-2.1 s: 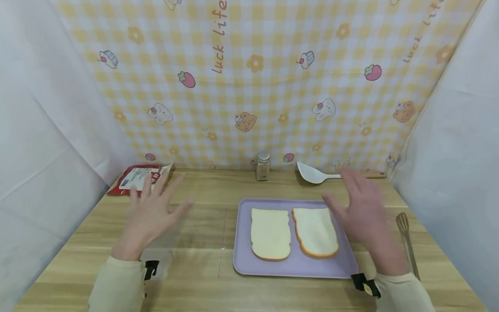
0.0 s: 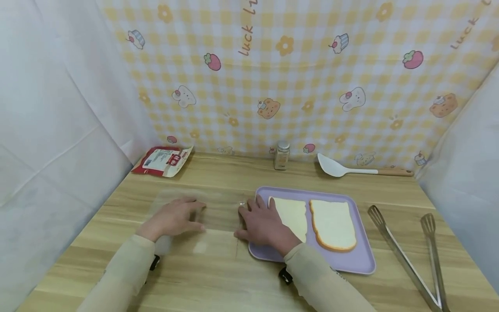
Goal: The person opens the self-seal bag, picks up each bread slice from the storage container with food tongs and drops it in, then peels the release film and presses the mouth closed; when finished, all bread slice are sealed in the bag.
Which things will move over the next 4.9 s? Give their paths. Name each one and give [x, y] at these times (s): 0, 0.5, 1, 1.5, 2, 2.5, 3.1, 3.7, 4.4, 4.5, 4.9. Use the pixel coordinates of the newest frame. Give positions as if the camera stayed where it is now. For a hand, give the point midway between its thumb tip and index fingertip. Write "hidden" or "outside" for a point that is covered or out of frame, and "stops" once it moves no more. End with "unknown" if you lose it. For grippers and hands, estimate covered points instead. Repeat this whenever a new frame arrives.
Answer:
left hand: [201, 220] [193, 217] [190, 221] [188, 220] [187, 211] [181, 201] [175, 196] [178, 205] [174, 199] [174, 198] [177, 203]

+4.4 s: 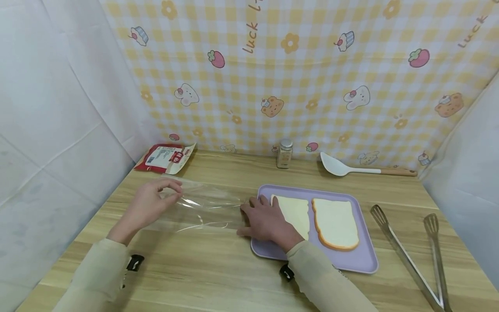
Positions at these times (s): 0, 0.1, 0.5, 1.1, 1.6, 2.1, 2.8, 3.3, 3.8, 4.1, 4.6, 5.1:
metal food tongs: [421, 262] [421, 262] [421, 262] [421, 262] [421, 262] [421, 262] [420, 256] [417, 255] [407, 244] [399, 236] [342, 244] [310, 255]
left hand: [177, 196] [177, 196] [180, 200] [181, 204] [182, 205] [185, 204] [184, 206] stops
right hand: [236, 221] [236, 221] [236, 221] [236, 219] [267, 198] [384, 201] [424, 249] [421, 257] unknown

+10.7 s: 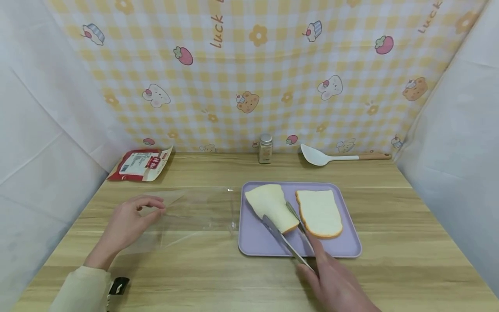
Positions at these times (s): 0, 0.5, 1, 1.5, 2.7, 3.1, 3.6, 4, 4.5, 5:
metal food tongs: [302, 245] [306, 237] [301, 240] [295, 248] [289, 245] [286, 243] [283, 241] [283, 238] [279, 239] [270, 236]
white bread slice: [271, 208] [267, 199] [258, 205] [249, 216] [242, 225] [237, 228] [233, 229] [232, 228] [227, 231] [217, 230]
right hand: [298, 249] [303, 241] [298, 244] [293, 251] [287, 250] [284, 248] [282, 245] [282, 244] [277, 243] [268, 240]

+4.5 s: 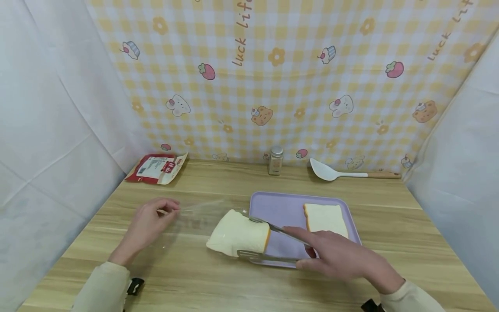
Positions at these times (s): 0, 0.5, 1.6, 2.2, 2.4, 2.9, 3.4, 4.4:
metal food tongs: [288, 246] [279, 243] [272, 242] [266, 241] [262, 242] [247, 239] [242, 236] [230, 234]
white bread slice: [239, 235] [229, 233] [223, 232] [218, 231] [214, 232] [200, 232] [195, 227] [184, 227]
left hand: [174, 212] [173, 212] [173, 211] [178, 213] [178, 213] [181, 214] [179, 216] [181, 221]
right hand: [286, 250] [277, 246] [270, 246] [265, 246] [261, 247] [248, 243] [242, 239] [230, 237]

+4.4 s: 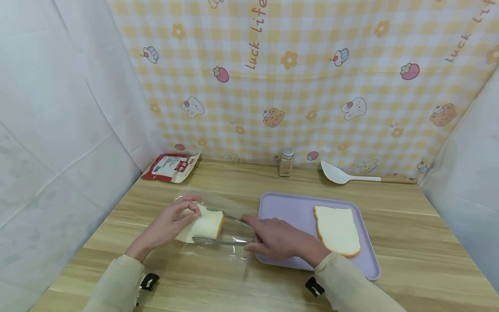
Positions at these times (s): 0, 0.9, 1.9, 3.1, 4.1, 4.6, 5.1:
metal food tongs: [240, 232] [238, 232] [234, 230] [227, 226] [230, 225] [252, 222] [265, 224]
left hand: [193, 218] [191, 220] [193, 225] [190, 219] [187, 213] [186, 209] [187, 209]
right hand: [240, 235] [237, 236] [232, 233] [224, 227] [227, 225] [249, 222] [264, 225]

